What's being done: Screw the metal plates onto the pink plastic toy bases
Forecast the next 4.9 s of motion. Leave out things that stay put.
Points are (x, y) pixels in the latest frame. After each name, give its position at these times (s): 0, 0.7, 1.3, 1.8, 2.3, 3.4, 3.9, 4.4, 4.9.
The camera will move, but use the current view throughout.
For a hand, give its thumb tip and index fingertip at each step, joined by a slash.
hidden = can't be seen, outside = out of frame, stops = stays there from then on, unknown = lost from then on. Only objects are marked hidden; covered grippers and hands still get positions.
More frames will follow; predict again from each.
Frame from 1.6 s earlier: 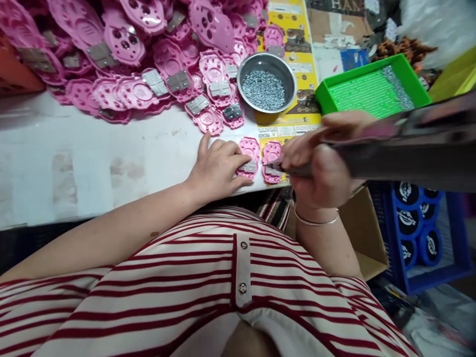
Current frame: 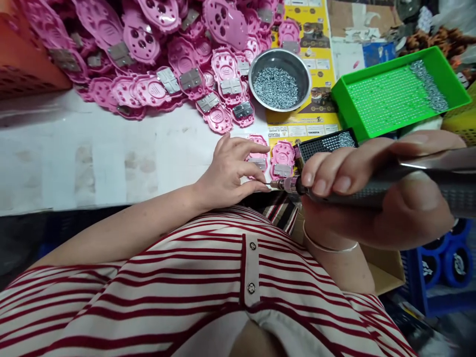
electric screwdriver: (402, 183) (368, 152) (420, 147) (474, 143) outside (376, 131) (391, 143) (409, 156) (431, 172)
left hand: (270, 185)/(265, 183) (262, 178)/(257, 161) (258, 172)/(257, 160) (260, 181)/(255, 162) (260, 181)/(255, 161) (261, 178)/(256, 159) (259, 177)/(256, 159) (260, 178)/(257, 157) (275, 174)/(268, 173)

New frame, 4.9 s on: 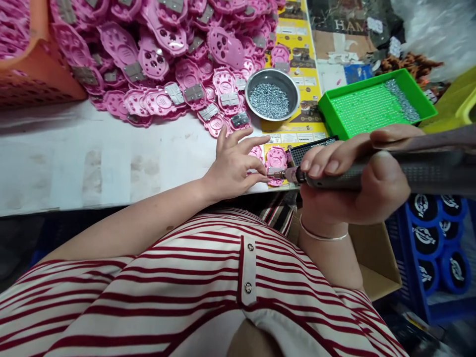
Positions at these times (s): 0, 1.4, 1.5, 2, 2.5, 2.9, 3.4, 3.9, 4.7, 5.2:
electric screwdriver: (394, 169) (451, 216) (454, 216) (447, 210) (474, 203) stops
black perforated screw tray: (309, 152) (351, 164) (343, 158) (322, 143) (316, 142) (308, 141) (309, 129) (304, 111) (307, 87) (298, 82)
metal bowl of screws: (272, 96) (272, 96) (272, 96) (272, 96) (276, 100) (279, 96) (295, 79) (312, 63) (339, 46) (335, 41)
green plastic tray: (376, 105) (376, 105) (376, 105) (376, 105) (376, 105) (376, 105) (376, 105) (376, 105) (376, 105) (386, 107)
pink toy base with metal plate: (276, 164) (276, 164) (276, 164) (276, 164) (276, 164) (276, 164) (276, 164) (276, 164) (276, 164) (282, 174)
left hand: (269, 175)/(263, 175) (310, 181)/(296, 183) (307, 178)/(293, 181) (296, 167)/(296, 165) (262, 121)/(262, 123) (263, 105)/(261, 116) (277, 89)/(275, 102) (293, 77)/(293, 87) (313, 68)/(312, 68) (280, 197)/(292, 157)
right hand: (381, 150)/(363, 157) (426, 192)/(433, 193) (423, 192)/(425, 196) (423, 191)/(430, 195) (343, 181)/(364, 165) (298, 170)/(307, 153) (302, 160)/(297, 154) (297, 143)/(290, 141) (298, 115)/(296, 110) (334, 135)/(332, 135)

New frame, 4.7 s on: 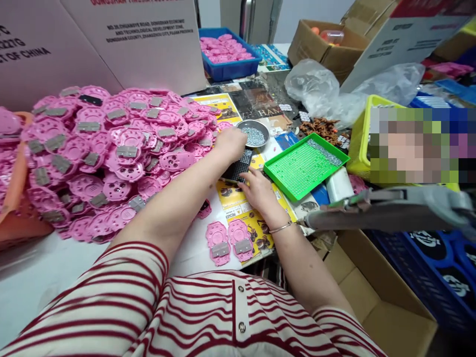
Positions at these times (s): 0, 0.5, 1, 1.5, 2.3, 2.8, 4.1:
black perforated screw tray: (238, 167) (228, 157) stops
green plastic tray: (306, 167) (304, 162) (295, 172) (274, 205) (254, 209) (257, 206) (257, 193)
pink toy base with metal plate: (241, 240) (238, 242) (230, 249) (204, 256) (194, 254) (193, 255) (152, 246)
left hand: (243, 146)/(243, 144) (246, 266)/(247, 220) (237, 267)/(239, 237) (211, 275)/(214, 245) (202, 272)/(204, 241) (201, 270)/(203, 239) (136, 258)/(105, 238)
right hand: (243, 181)/(241, 176) (278, 188)/(278, 186) (277, 206)/(278, 206) (267, 251)/(268, 252) (219, 252)/(228, 241) (228, 244)/(231, 238) (160, 262)/(150, 241)

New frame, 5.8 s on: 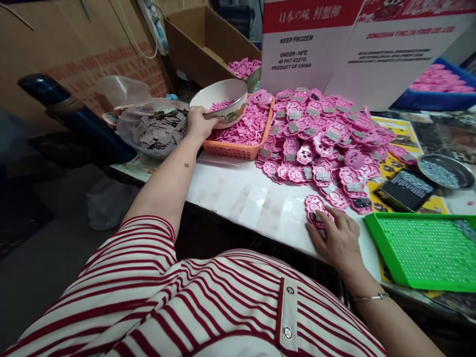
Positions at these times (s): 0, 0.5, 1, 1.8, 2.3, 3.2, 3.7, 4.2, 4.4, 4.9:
white enamel bowl of pink pins: (219, 102) (219, 103) (220, 105) (214, 101) (189, 165) (193, 175) stops
pink toy base with metal plate: hidden hidden hidden hidden hidden (299, 216) (299, 219) (307, 217) (307, 217) (313, 213)
pink toy base with metal plate: (315, 210) (340, 214) (334, 214) hidden hidden (319, 227) (321, 229) (321, 229) (321, 229) (329, 225)
pink toy base with metal plate: hidden hidden hidden hidden hidden (327, 199) (327, 199) (333, 211) (303, 213) (266, 208)
pink toy base with metal plate: hidden hidden hidden hidden hidden hidden (296, 179) (296, 179) (295, 180) (265, 175)
left hand: (220, 118)/(209, 120) (218, 126)/(201, 103) (223, 127)/(206, 108) (213, 122)/(202, 121) (173, 192)/(168, 193) unknown
right hand: (308, 224)/(317, 211) (305, 229)/(310, 217) (290, 173)/(286, 159) (238, 137)/(242, 124) (237, 127)/(239, 116) (302, 236)/(305, 217) (325, 228)/(328, 217) (333, 217)/(346, 227) (319, 221)/(317, 221) (279, 215)/(274, 211)

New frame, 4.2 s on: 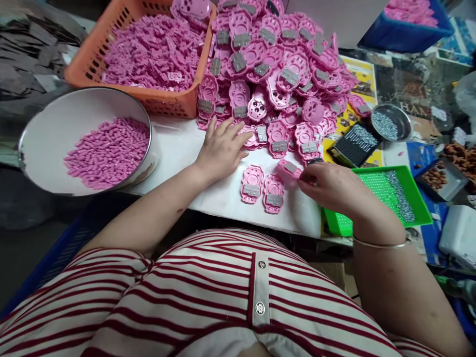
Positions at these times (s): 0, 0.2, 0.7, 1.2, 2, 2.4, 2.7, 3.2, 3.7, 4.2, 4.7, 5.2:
pink toy base with metal plate: (251, 184) (251, 184) (263, 178) (272, 173) (271, 186) (274, 177) (262, 177) (242, 170) (233, 169) stops
pink toy base with metal plate: (273, 193) (273, 193) (282, 189) (290, 186) (287, 200) (287, 198) (279, 192) (261, 183) (260, 175) (259, 172) (236, 173) (236, 173)
pink toy base with metal plate: (291, 172) (257, 179) (215, 177) (239, 176) (239, 176) (239, 176) (239, 176) (239, 176) (239, 176) (239, 176) (214, 176) (211, 163)
pink toy base with metal plate: (251, 137) (251, 137) (204, 133) (196, 172) (218, 174) (196, 178) (196, 178) (196, 178) (196, 178) (196, 178) (194, 173) (186, 161)
pink toy base with metal plate: (278, 139) (278, 139) (278, 139) (278, 139) (280, 132) (313, 193) (303, 207) (285, 196) (284, 187) (276, 188) (273, 188) (269, 188)
pink toy base with metal plate: (306, 140) (306, 140) (306, 140) (306, 140) (306, 140) (306, 140) (306, 140) (306, 140) (305, 166) (291, 199) hidden hidden
left hand: (244, 153)/(252, 136) (247, 145)/(251, 133) (189, 134)/(188, 125) (198, 147)/(208, 144) (240, 179)/(231, 157) (272, 225)/(283, 195) (279, 210)/(283, 199) (253, 204)/(256, 182) (283, 224)/(291, 208) (271, 206)/(274, 203) (217, 185)/(210, 162) (236, 198)/(233, 170)
right hand: (290, 179)/(302, 187) (274, 185)/(273, 186) (231, 184)/(227, 180) (249, 201)/(246, 192) (271, 147)/(282, 136) (308, 198)/(310, 189) (296, 210)/(303, 196) (297, 163)/(311, 153) (299, 183)/(312, 173) (277, 212)/(293, 204) (260, 206)/(269, 178) (252, 203)/(265, 172)

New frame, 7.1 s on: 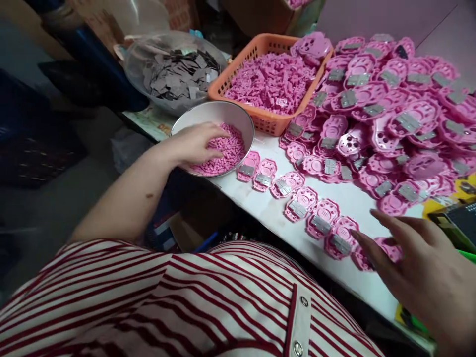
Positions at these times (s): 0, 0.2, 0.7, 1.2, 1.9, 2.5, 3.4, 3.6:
handful of small pink pins: hidden hidden (220, 131) (250, 162) (314, 231) (321, 246) hidden hidden
left hand: (224, 154)/(229, 136) (226, 164)/(234, 148) (230, 135)/(226, 125) (237, 101)/(236, 101) (317, 199)/(339, 221) (336, 235)/(348, 234) (334, 181)/(321, 198) (346, 200)/(340, 202)
right hand: (359, 237)/(369, 209) (301, 209)/(307, 187) (297, 208)/(296, 192) (345, 234)/(346, 221) (349, 258)/(353, 241) (345, 245)/(336, 231) (396, 250)/(397, 245) (369, 229)/(363, 223)

